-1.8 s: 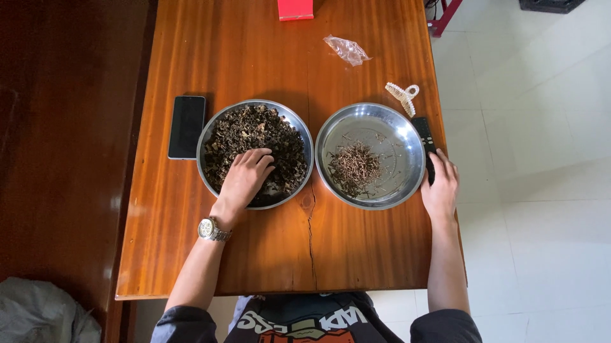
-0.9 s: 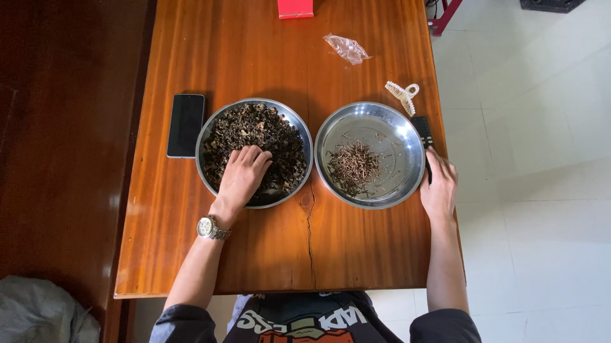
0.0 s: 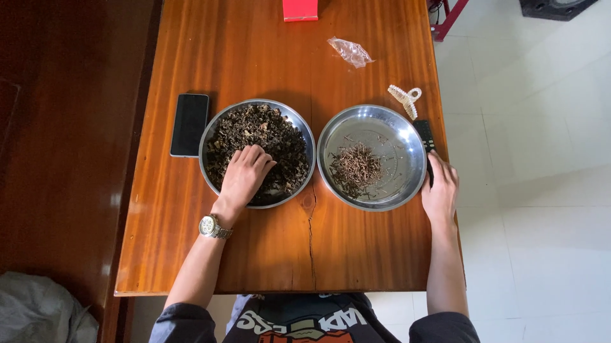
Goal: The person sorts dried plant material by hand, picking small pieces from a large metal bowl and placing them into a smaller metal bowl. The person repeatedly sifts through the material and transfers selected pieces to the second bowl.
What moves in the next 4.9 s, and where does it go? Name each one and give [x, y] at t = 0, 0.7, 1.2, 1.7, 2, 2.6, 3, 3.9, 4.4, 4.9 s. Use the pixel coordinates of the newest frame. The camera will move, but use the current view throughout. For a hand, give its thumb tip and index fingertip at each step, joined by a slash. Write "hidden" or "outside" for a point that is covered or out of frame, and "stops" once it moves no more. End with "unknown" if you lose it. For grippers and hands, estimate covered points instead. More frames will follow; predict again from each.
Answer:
left hand: [275, 162]/[267, 161] [274, 164]/[270, 160] [272, 165]/[271, 160] [274, 164]/[270, 161] [274, 164]/[271, 160] [273, 165]/[270, 161] [273, 164]/[270, 161] [266, 162]/[268, 155] [261, 147]/[251, 143] [253, 156]/[236, 137]
right hand: [426, 171]/[427, 154] [426, 170]/[429, 153] [428, 171]/[427, 156] [428, 172]/[427, 156] [429, 173]/[426, 156] [429, 174]/[426, 156] [430, 176]/[426, 158] [430, 173]/[426, 155] [364, 144]/[360, 131] [258, 146]/[249, 136]

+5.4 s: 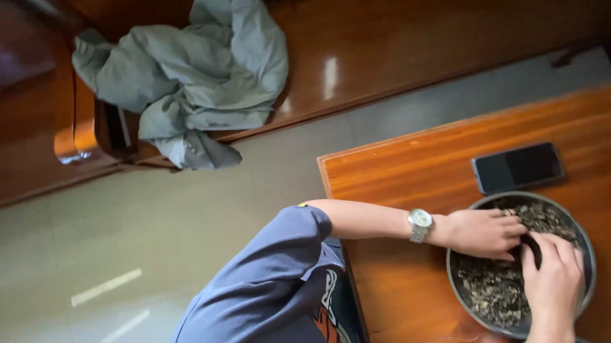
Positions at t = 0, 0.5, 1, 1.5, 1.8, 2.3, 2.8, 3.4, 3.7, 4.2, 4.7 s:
dark dried plant material: [511, 264] [522, 261] [520, 262] [513, 289] [533, 274] [531, 265] [534, 260] [525, 260] [531, 263] [531, 265] [523, 262]
left hand: [512, 262]/[516, 239] [526, 261]/[524, 251] [517, 256]/[518, 250] [511, 286]/[499, 272] [524, 270]/[520, 259] [516, 272]/[520, 260] [527, 253]/[533, 254] [522, 255]/[526, 254] [526, 258]/[530, 255] [526, 258]/[524, 257] [522, 256]/[519, 252]
right hand: [528, 245]/[531, 231] [537, 255]/[543, 253] [520, 268]/[523, 270] [526, 291]/[530, 296] [539, 284]/[543, 290] [498, 290]/[522, 283] [484, 269]/[502, 260] [513, 276]/[525, 261] [524, 274]/[533, 257] [514, 272]/[586, 239] [531, 268]/[539, 250]

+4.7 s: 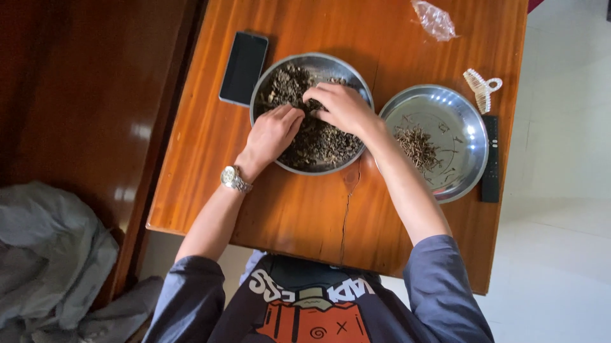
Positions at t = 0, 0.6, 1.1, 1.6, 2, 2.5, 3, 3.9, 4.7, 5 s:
right hand: [316, 113]/[306, 100] [321, 142]/[311, 100] [320, 123]/[308, 100] [314, 103]/[310, 95] [326, 106]/[329, 105] [326, 121]/[322, 111] [320, 123]/[325, 118] [317, 127]/[325, 128] [339, 124]/[342, 128] [397, 140]/[398, 149]

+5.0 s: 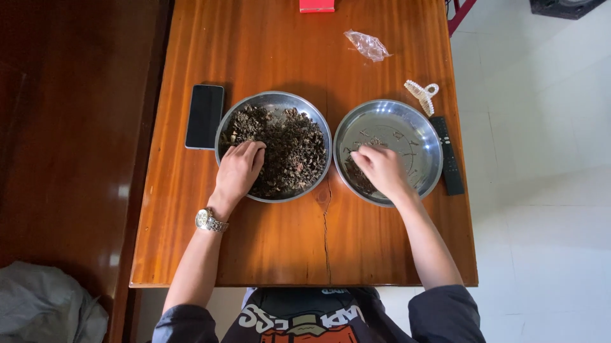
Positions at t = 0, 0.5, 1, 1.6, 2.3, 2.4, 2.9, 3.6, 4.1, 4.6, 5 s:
left hand: [263, 150]/[264, 146] [274, 152]/[261, 140] [271, 141]/[266, 143] [279, 149]/[276, 141] [284, 150]/[277, 150] [285, 152]/[278, 152] [292, 154]/[290, 155] [305, 164]/[308, 163] [306, 166]/[307, 166] [306, 175]/[308, 173] [310, 173]/[307, 171]
right hand: [353, 156]/[357, 164] [358, 170]/[365, 171] [347, 160]/[351, 164] [329, 151]/[331, 148] [327, 155]/[330, 154] [327, 156]/[329, 155] [322, 156]/[321, 156] [313, 162]/[313, 161] [337, 160]/[340, 158] [312, 168]/[311, 163] [316, 170]/[314, 167]

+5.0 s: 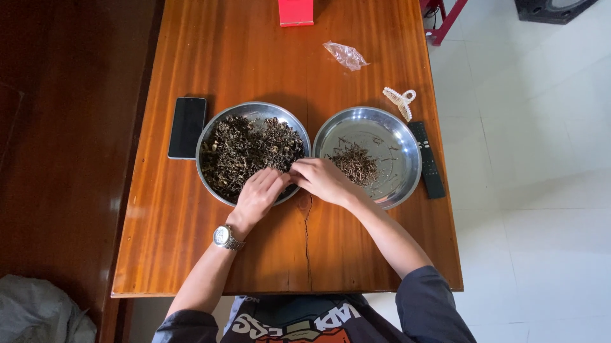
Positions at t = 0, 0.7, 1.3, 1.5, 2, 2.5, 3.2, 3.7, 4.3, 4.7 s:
left hand: [287, 182]/[284, 181] [271, 172]/[268, 164] [276, 167]/[274, 162] [275, 166]/[271, 163] [261, 158]/[261, 164] [261, 164]/[260, 160] [265, 164]/[260, 165] [272, 168]/[263, 160] [268, 165]/[263, 169] [265, 164]/[261, 167]
right hand: [293, 179]/[292, 177] [339, 158]/[347, 155] [332, 162]/[339, 152] [331, 163]/[334, 155] [289, 147]/[290, 144] [295, 143]/[289, 142] [281, 156]/[282, 157] [282, 163]/[277, 159] [277, 163]/[276, 161] [277, 163]/[276, 160]

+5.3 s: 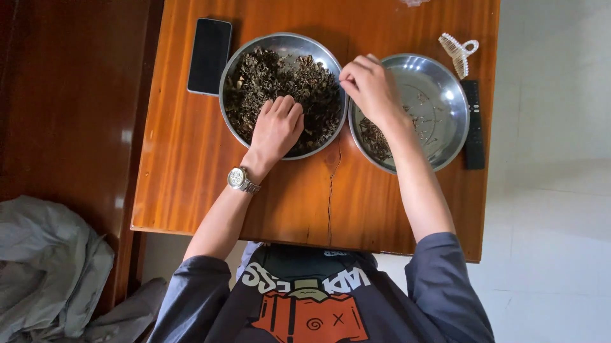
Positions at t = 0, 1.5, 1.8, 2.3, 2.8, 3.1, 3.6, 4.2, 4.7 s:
left hand: [299, 109]/[296, 115] [307, 116]/[295, 117] [308, 115]/[296, 117] [307, 113]/[296, 113] [318, 140]/[317, 120] [314, 137]/[306, 121] [268, 100]/[262, 105] [262, 141]/[250, 137] [231, 115]/[240, 111]
right hand: [341, 84]/[342, 81] [313, 99]/[317, 102] [306, 100]/[307, 100] [310, 117]/[311, 89] [325, 111]/[324, 100] [322, 123]/[316, 112] [314, 138]/[320, 136] [318, 162]/[315, 161] [310, 173]/[309, 177]

